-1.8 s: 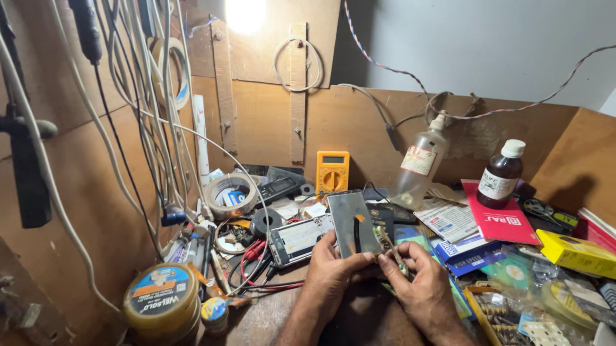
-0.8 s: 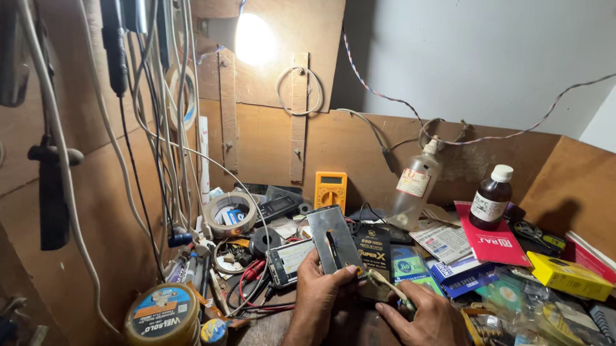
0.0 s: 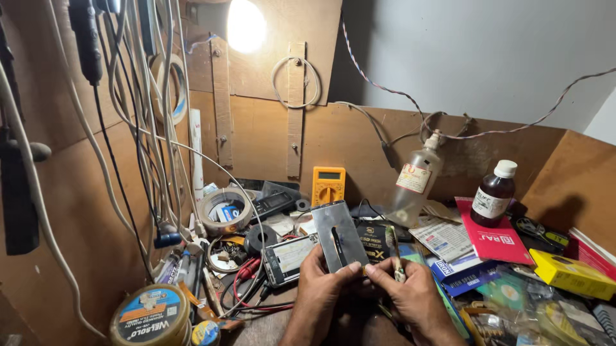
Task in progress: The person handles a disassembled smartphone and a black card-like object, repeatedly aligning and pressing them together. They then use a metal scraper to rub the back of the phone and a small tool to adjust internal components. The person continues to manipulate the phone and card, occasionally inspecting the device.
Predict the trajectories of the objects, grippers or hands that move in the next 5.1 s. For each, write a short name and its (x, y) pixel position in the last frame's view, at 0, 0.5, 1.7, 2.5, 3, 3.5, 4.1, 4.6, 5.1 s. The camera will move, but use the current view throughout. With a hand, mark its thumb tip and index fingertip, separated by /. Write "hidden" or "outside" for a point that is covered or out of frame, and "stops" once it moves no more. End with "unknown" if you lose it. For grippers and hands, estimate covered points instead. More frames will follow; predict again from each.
grey phone display panel with flex cable: (340, 239) (340, 247) (340, 250) (341, 251) (356, 271) (344, 278) (343, 288) (357, 300) (357, 300)
disassembled smartphone body: (291, 259) (291, 259) (291, 259) (291, 259) (291, 259) (291, 259) (291, 259) (294, 277) (297, 294)
left hand: (357, 266)/(349, 249) (356, 264)/(352, 253) (338, 255)/(344, 245) (344, 262)/(342, 247) (352, 266)/(348, 249) (335, 257)/(316, 236) (323, 273)/(317, 273) (328, 259)/(306, 240) (353, 276)/(325, 261)
right hand: (371, 272)/(371, 277) (369, 271)/(374, 281) (370, 276)/(373, 285) (372, 276)/(375, 285) (374, 273)/(377, 279) (374, 271)/(385, 264) (377, 264)/(387, 245) (385, 275)/(393, 248) (383, 276)/(386, 248)

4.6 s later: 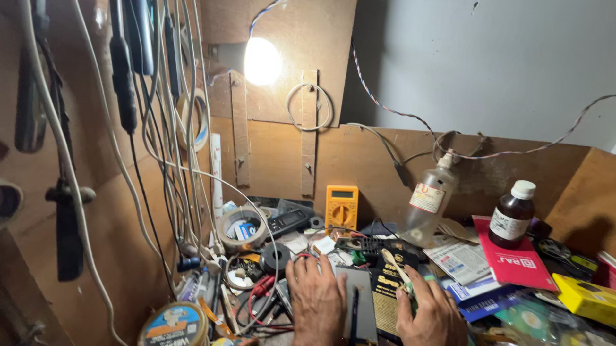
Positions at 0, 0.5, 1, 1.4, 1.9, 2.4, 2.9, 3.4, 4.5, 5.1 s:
white and green toothbrush: (405, 280) (402, 280) (403, 284) (405, 287) (402, 284) (402, 283) (400, 283) (399, 280) (388, 277) hidden
disassembled smartphone body: (309, 292) (311, 306) (323, 310) stops
small round black phone part: hidden hidden hidden hidden hidden hidden hidden (363, 272) (377, 274) (375, 271)
left hand: (344, 275)/(322, 256) (369, 293)/(342, 277) (305, 288)/(307, 272) (307, 277)/(310, 259) (309, 259)/(313, 250) (318, 263)/(321, 253) (327, 239)/(323, 240) (356, 270)/(359, 261) (372, 278)/(372, 265) (367, 274)/(355, 249)
right hand: (403, 293)/(411, 265) (401, 293)/(404, 265) (399, 291)/(406, 268) (396, 287)/(404, 271) (397, 286)/(407, 269) (399, 286)/(408, 272) (398, 287)/(407, 272) (388, 279)/(389, 267) (389, 277)/(385, 274) (385, 281)/(382, 285)

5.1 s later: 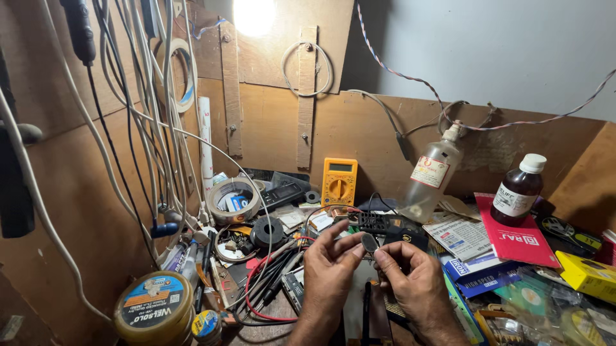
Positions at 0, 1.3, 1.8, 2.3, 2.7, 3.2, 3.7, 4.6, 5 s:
small round black phone part: (369, 244) (351, 248) (362, 248) (357, 246) (367, 252) (375, 257) (373, 258) hidden hidden
left hand: (361, 247)/(348, 222) (345, 241)/(350, 230) (354, 244)/(358, 234) (348, 245)/(349, 237) (358, 249)/(363, 242) (365, 252)/(372, 263) (364, 250)/(373, 265) (347, 246)/(344, 240) (310, 243)/(317, 224)
right hand: (379, 255)/(375, 259) (378, 253)/(376, 258) (374, 257)/(373, 259) (379, 256)/(378, 248) (379, 256)/(378, 252) (386, 248)/(386, 252) (381, 252)/(381, 253) (387, 251)/(386, 245) (387, 252)/(387, 247)

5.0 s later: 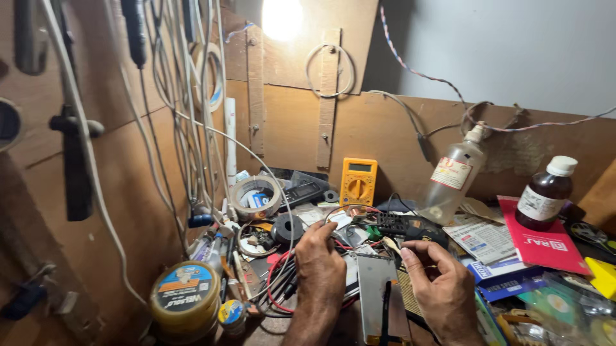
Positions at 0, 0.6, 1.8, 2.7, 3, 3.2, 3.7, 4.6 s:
grey phone display panel with flex cable: (382, 298) (383, 296) (385, 268) (339, 227) (337, 217) (377, 231) (395, 242) (408, 248)
disassembled smartphone body: (348, 274) (348, 274) (348, 274) (348, 274) (348, 274) hidden hidden (354, 257)
left hand: (328, 242)/(335, 223) (376, 277)/(356, 275) (375, 250)/(370, 248) (328, 232)/(320, 212) (325, 225)/(331, 210) (356, 234)/(363, 221) (376, 253)/(375, 246) (366, 285)/(339, 250)
right hand: (405, 253)/(405, 248) (399, 260)/(404, 263) (407, 257)/(402, 258) (422, 250)/(419, 251) (418, 251)/(415, 251) (411, 251)/(401, 255) (403, 253)/(397, 266) (421, 253)/(417, 261)

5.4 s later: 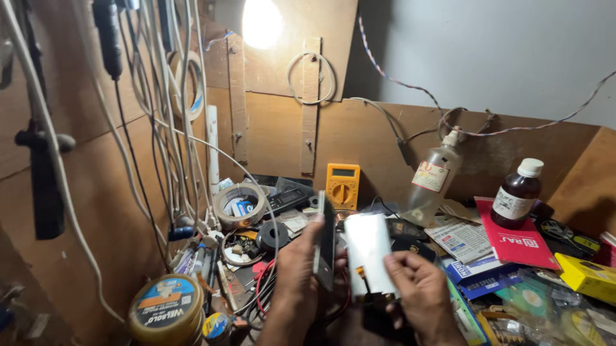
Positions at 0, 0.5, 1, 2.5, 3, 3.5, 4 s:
grey phone display panel with flex cable: (370, 255) (362, 273) (358, 300) stops
white and green toothbrush: hidden hidden (386, 260) (367, 230) (338, 226) (328, 228) (372, 218)
disassembled smartphone body: (325, 240) (324, 237) (334, 240) (339, 264) (336, 266) (325, 262) (336, 258)
left hand: (317, 220)/(332, 232) (299, 222)/(334, 222) (312, 228)/(345, 221) (303, 231)/(334, 225) (305, 233)/(330, 229) (304, 229)/(326, 224) (303, 227)/(335, 222)
right hand: (388, 258)/(380, 266) (367, 269)/(369, 267) (384, 261)/(388, 261) (375, 240)/(371, 233) (334, 245)/(331, 226) (336, 245)/(331, 221) (371, 229)/(371, 209)

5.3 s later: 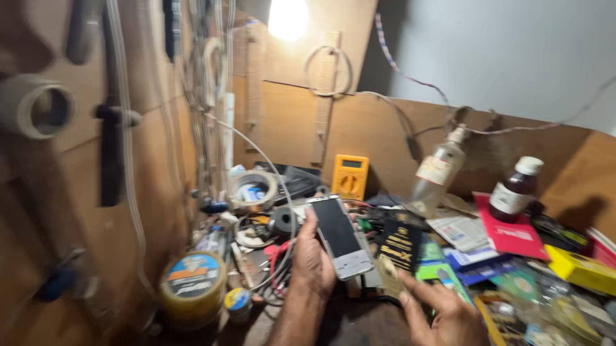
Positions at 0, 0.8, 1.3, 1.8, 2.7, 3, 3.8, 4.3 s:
white and green toothbrush: (398, 277) (350, 282) (499, 279) (495, 319) stops
disassembled smartphone body: (340, 236) (333, 237) (335, 239) (334, 240) (329, 244) stops
thin metal scraper tool: hidden hidden hidden hidden (393, 266) (377, 272) (374, 275) (371, 273)
left hand: (305, 209)/(331, 204) (299, 208)/(321, 196) (305, 214)/(340, 208) (338, 231)/(340, 215) (337, 242)/(327, 218) stops
right hand: (398, 299)/(399, 275) (372, 305)/(364, 277) (498, 292)/(505, 286) (406, 312)/(419, 301) (407, 277)/(401, 260) (388, 283)/(384, 268) (381, 285)/(379, 268) (377, 282)/(375, 266)

